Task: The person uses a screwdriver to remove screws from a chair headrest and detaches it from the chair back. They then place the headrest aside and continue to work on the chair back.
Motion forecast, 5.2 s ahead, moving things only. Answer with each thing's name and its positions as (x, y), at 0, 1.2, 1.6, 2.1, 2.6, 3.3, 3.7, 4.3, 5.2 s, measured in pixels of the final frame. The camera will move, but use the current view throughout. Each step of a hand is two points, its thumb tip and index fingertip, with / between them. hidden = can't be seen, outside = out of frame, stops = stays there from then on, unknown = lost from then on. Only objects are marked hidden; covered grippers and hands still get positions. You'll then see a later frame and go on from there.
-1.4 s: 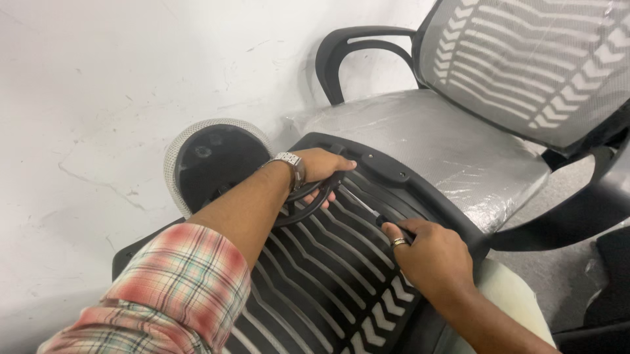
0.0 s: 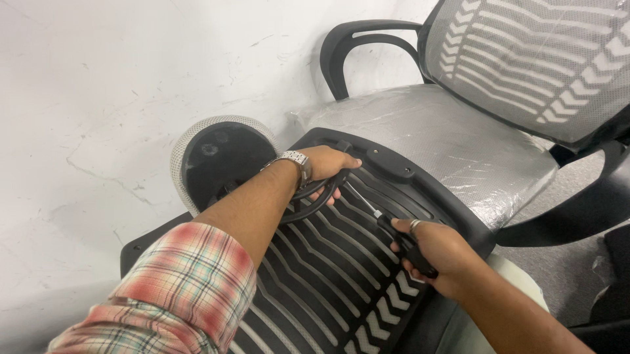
right hand: (394, 220)/(390, 241) (409, 223)/(398, 232) (409, 228)/(382, 234) (399, 232)/(410, 218) (412, 225)/(394, 242) (397, 239)/(406, 227) (418, 227)/(400, 236) (396, 228)/(400, 210) (395, 224)/(388, 236)

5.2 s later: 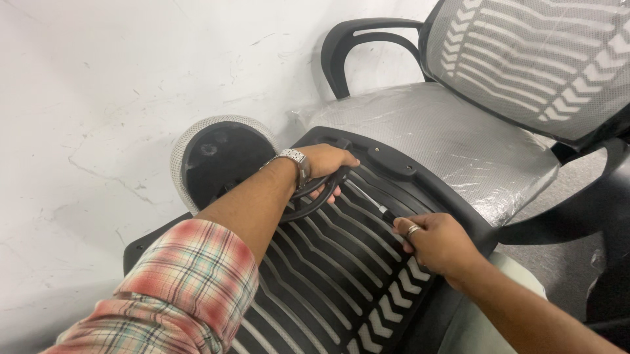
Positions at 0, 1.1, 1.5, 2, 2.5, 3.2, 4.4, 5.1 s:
right hand: (396, 221)/(390, 232) (393, 223)/(394, 225) (393, 226)/(394, 225) (399, 218)/(393, 217) (399, 219)/(392, 235) (411, 217)/(393, 228) (396, 224)/(395, 237) (413, 220)/(387, 228)

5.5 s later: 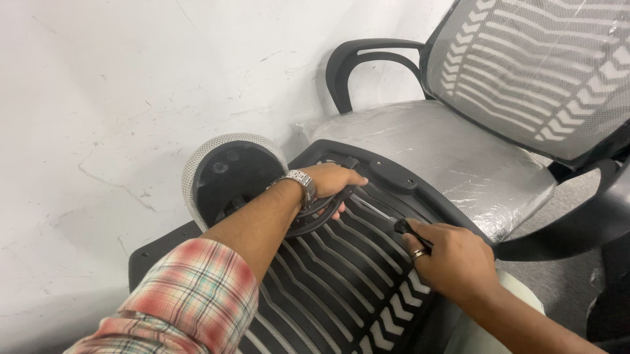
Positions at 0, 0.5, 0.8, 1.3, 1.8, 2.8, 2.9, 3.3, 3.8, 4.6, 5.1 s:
grey mesh headrest with black bracket: (243, 191) (244, 192) (240, 187) (239, 185) (239, 186) (236, 187) (235, 189) (233, 187) (233, 182) (232, 179) (230, 177)
black-handled screwdriver: (402, 226) (399, 232) (400, 237) (393, 233) (392, 234) (391, 230) (391, 230) (389, 233) (388, 239) (382, 244) (389, 238)
left hand: (364, 179)/(349, 198) (363, 179)/(348, 195) (362, 183)/(348, 202) (359, 179)/(347, 197) (359, 179)/(348, 193) (357, 177)/(347, 194) (356, 177)/(346, 193) (355, 179)/(343, 194) (355, 179)/(340, 197) (356, 179)/(335, 204) (355, 178)/(335, 203)
right hand: (407, 238)/(410, 221) (423, 235)/(409, 237) (414, 235)/(402, 255) (402, 248)/(407, 248) (402, 241)/(395, 244) (397, 237)/(388, 242) (401, 246)/(401, 240) (395, 244)/(397, 237) (402, 247)/(389, 255) (395, 252)/(390, 266) (394, 263)/(403, 245)

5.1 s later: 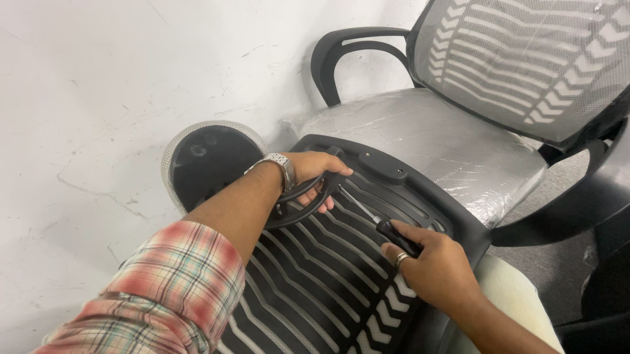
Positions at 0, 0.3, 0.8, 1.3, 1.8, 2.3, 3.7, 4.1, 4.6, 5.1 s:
grey mesh headrest with black bracket: (222, 177) (225, 177) (224, 181) (222, 184) (261, 183) (293, 174) (306, 164) (314, 160) (294, 122) (287, 120)
black-handled screwdriver: (386, 228) (380, 233) (386, 225) (393, 238) (432, 215) (410, 180) (415, 184) (413, 182) (401, 178) (411, 214)
left hand: (348, 170)/(330, 196) (351, 171)/(332, 199) (349, 169)/(332, 195) (351, 189)/(340, 203) (367, 233)/(347, 197) (369, 243)/(365, 215) (373, 235)/(365, 225) (371, 230)/(364, 215) (356, 219)/(361, 212) (362, 208)/(356, 203)
right hand: (391, 253)/(400, 234) (406, 244)/(383, 256) (394, 245)/(397, 223) (402, 244)/(393, 259) (416, 220)/(421, 236) (396, 205)/(399, 208) (401, 202)/(404, 205) (405, 200)/(410, 205) (392, 202)/(389, 204) (393, 196)/(399, 211)

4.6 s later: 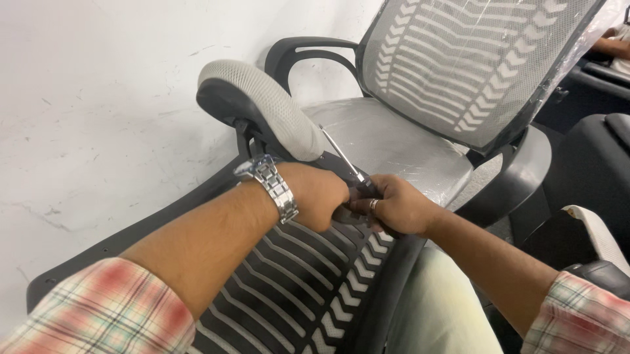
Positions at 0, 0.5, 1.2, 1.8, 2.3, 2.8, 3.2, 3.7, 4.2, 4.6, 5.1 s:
grey mesh headrest with black bracket: (261, 123) (256, 120) (281, 240) (281, 251) (282, 258) (273, 261) (289, 271) (255, 219) (255, 213) (234, 224) (237, 227)
black-handled screwdriver: (365, 183) (376, 218) (385, 207) (386, 203) (378, 216) (388, 240) (394, 212) (378, 211) (388, 204) (388, 213) (391, 211)
left hand: (322, 223)/(327, 216) (330, 213)/(323, 207) (371, 175)/(328, 180) (372, 168)/(339, 183) (361, 161)/(329, 170) (353, 175)/(339, 185) (363, 190)/(343, 197) (357, 186)/(337, 175) (362, 204)/(355, 188) (342, 213)/(341, 195) (367, 214)/(365, 192)
right hand: (356, 205)/(354, 207) (359, 200)/(364, 215) (386, 196)/(372, 201) (381, 191)/(375, 195) (376, 203)/(360, 218) (373, 234)/(366, 239) (376, 196)/(366, 212) (365, 194)/(360, 201) (370, 193)/(367, 201) (379, 202)/(372, 209) (381, 216)/(397, 209)

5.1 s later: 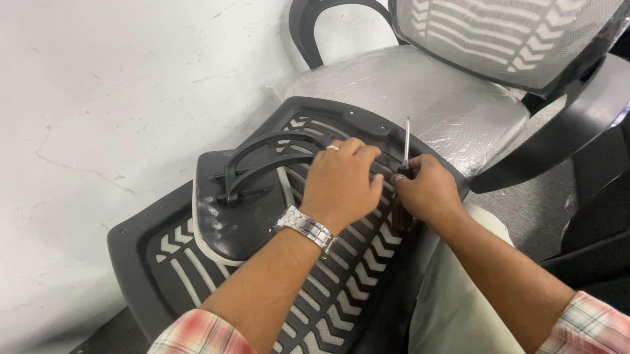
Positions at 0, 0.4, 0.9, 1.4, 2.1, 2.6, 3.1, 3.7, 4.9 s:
grey mesh headrest with black bracket: (246, 195) (246, 195) (246, 195) (246, 195) (246, 195) (246, 195) (246, 195) (246, 195) (224, 183)
black-handled screwdriver: (405, 172) (398, 214) (366, 298) stops
black-handled screwdriver: hidden hidden hidden outside outside outside outside (526, 289) (405, 215)
left hand: (379, 176)/(376, 153) (388, 195)/(393, 183) (456, 201)/(456, 198) (593, 272)/(585, 290) (595, 307)/(596, 326) (567, 306)/(565, 323) (550, 267)/(583, 289) (504, 201)/(513, 211) (323, 141)/(318, 122)
right hand: (395, 178)/(411, 170) (394, 212)/(422, 188) (451, 216)/(447, 212) (571, 281)/(557, 276) outside outside (582, 329)/(566, 321) (515, 262)/(499, 273) (410, 226)/(410, 212)

